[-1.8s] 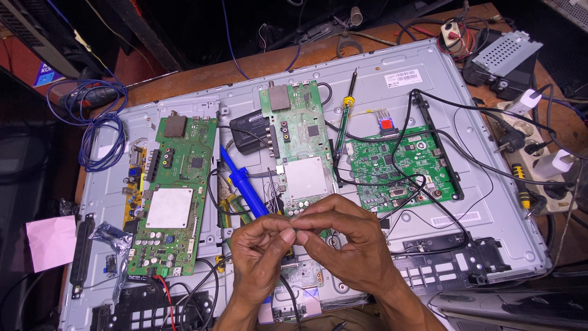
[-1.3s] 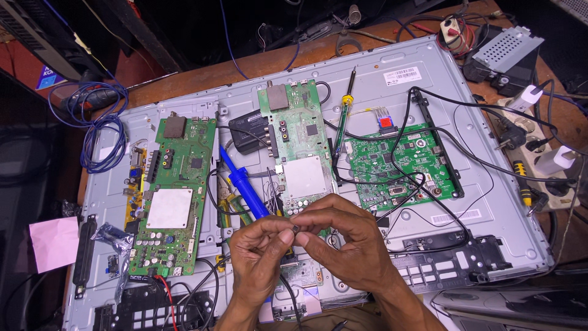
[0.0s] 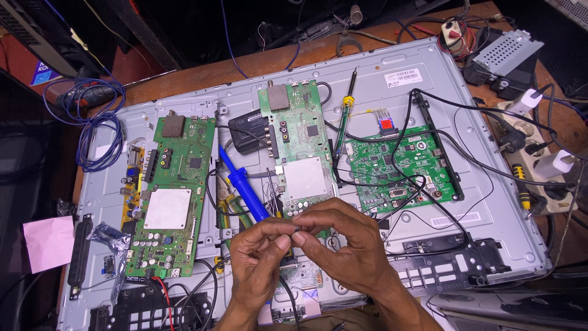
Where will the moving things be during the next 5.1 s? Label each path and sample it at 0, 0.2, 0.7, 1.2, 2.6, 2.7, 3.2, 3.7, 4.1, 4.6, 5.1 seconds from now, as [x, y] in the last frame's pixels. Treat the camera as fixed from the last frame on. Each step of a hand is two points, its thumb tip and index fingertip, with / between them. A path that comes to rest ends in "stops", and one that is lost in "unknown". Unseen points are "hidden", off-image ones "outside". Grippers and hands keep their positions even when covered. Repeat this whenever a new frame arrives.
left hand: [286, 240]/[294, 231] [284, 239]/[293, 231] [286, 241]/[279, 230] [296, 235]/[293, 231] [291, 222]/[291, 217] [293, 219]/[293, 212] [291, 215]/[293, 208] [290, 213]/[295, 203] [298, 217]/[299, 210] [304, 218]/[308, 212] [328, 246]/[322, 208]
right hand: [296, 237]/[296, 222] [294, 237]/[295, 227] [309, 229]/[300, 225] [305, 230]/[294, 231] [317, 218]/[319, 214] [316, 219]/[320, 213] [325, 219]/[331, 215] [325, 210]/[327, 202] stops

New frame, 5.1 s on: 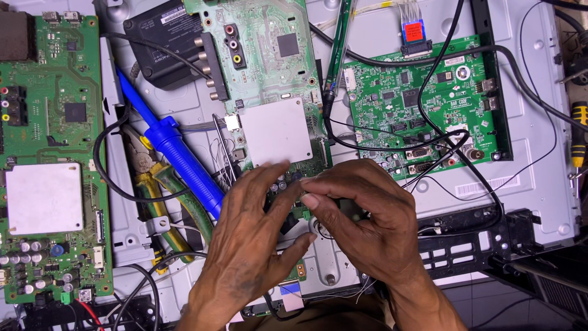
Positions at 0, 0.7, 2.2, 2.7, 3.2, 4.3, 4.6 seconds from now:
long green circuit board with white square heatsink: [269, 97] [265, 97] [221, 45] [221, 52] [225, 57] [228, 66] [229, 67]
left hand: [312, 233]/[303, 182] [296, 239]/[272, 178] [240, 224]/[150, 153] [236, 232]/[157, 150] [285, 257]/[162, 147] [281, 250]/[198, 159] [281, 251]/[197, 161]
right hand: [306, 198]/[307, 185] [318, 186]/[314, 172] [312, 225]/[314, 215] [315, 238]/[320, 229] [322, 246]/[327, 238] [323, 264]/[328, 254] [321, 259]/[326, 249]

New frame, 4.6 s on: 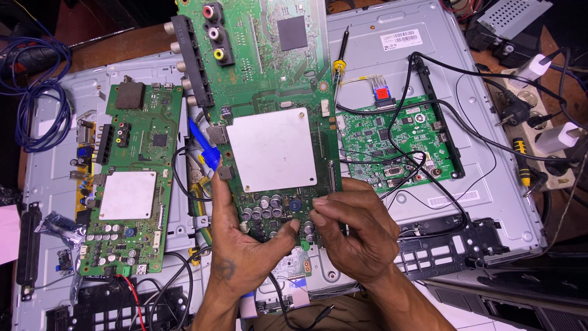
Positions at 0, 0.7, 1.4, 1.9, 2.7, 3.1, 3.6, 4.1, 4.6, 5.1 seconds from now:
long green circuit board with white square heatsink: [266, 105] [265, 103] [261, 105] [264, 105] [214, 117] [237, 106] [224, 104] [243, 103] [259, 100] [264, 95]
left hand: [292, 219]/[243, 158] [288, 216]/[234, 152] [287, 225]/[229, 160] [292, 229]/[223, 154] [250, 235]/[205, 194] [262, 220]/[207, 192] [257, 213]/[208, 174] [268, 212]/[231, 178] [272, 224]/[227, 180] [270, 231]/[218, 182]
right hand: [318, 214]/[321, 205] [319, 210]/[322, 202] [319, 207]/[324, 198] [323, 211]/[326, 203] [334, 201]/[330, 189] [314, 208]/[308, 205] [313, 205]/[307, 202] [313, 205]/[311, 205] [360, 169]/[322, 164] [317, 193]/[327, 155]

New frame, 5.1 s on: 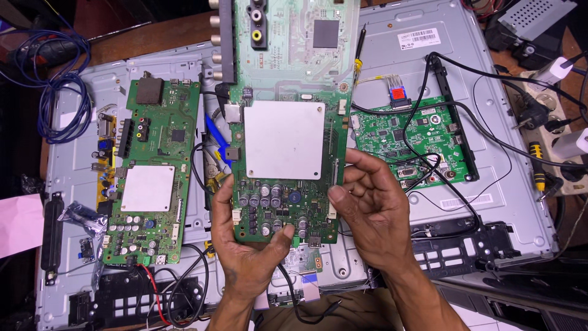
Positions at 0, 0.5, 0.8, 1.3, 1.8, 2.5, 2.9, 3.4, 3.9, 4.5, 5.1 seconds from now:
long green circuit board with white square heatsink: [285, 95] [283, 98] [282, 97] [285, 95] [289, 102] [278, 85] [283, 86] [283, 88] [282, 92] [287, 95] [303, 102]
soldering iron with clear green handle and yellow collar: [356, 71] [356, 71] [356, 71] [356, 71] [356, 71] [356, 71] [353, 73] [362, 72] [536, 149] [464, 179] [381, 139]
left hand: [287, 228]/[236, 178] [285, 229]/[229, 183] [284, 230]/[229, 183] [282, 225]/[226, 171] [292, 219]/[263, 208] [284, 202]/[259, 197] [288, 219]/[257, 204] [275, 220]/[285, 215] [280, 217]/[246, 206] [273, 219]/[225, 192] [275, 223]/[226, 192]
right hand: [334, 192]/[344, 155] [331, 192]/[339, 155] [331, 193]/[341, 155] [331, 195]/[347, 157] [333, 193]/[347, 158] [366, 124]/[347, 87] [353, 98]/[349, 86] [356, 88]/[351, 71] [520, 137]/[554, 120] [515, 179]/[485, 157] [423, 171]/[405, 166]

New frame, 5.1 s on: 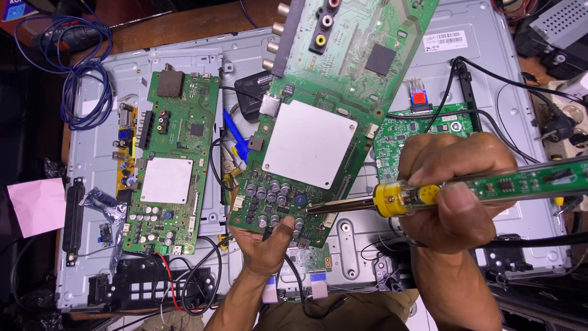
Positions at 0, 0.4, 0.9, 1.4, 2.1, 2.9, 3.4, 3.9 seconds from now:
long green circuit board with white square heatsink: [322, 104] [329, 107] [318, 105] [317, 102] [316, 102] [310, 107] [308, 109] [303, 109]
soldering iron with clear green handle and yellow collar: [441, 194] [438, 169] [436, 213] [439, 230] [436, 219] [434, 196] [421, 192] [416, 190]
left hand: [288, 222]/[241, 189] [291, 223]/[254, 190] [288, 223]/[248, 191] [290, 222]/[248, 187] [290, 224]/[243, 193] [287, 217]/[246, 190] [287, 214]/[246, 193] [285, 210]/[254, 191]
right hand: [450, 191]/[429, 182] [446, 157]/[430, 159] [443, 207]/[428, 202] [441, 227]/[419, 211] [441, 213]/[425, 205] [442, 191]/[427, 189] [424, 188]/[412, 186] [415, 185]/[406, 183]

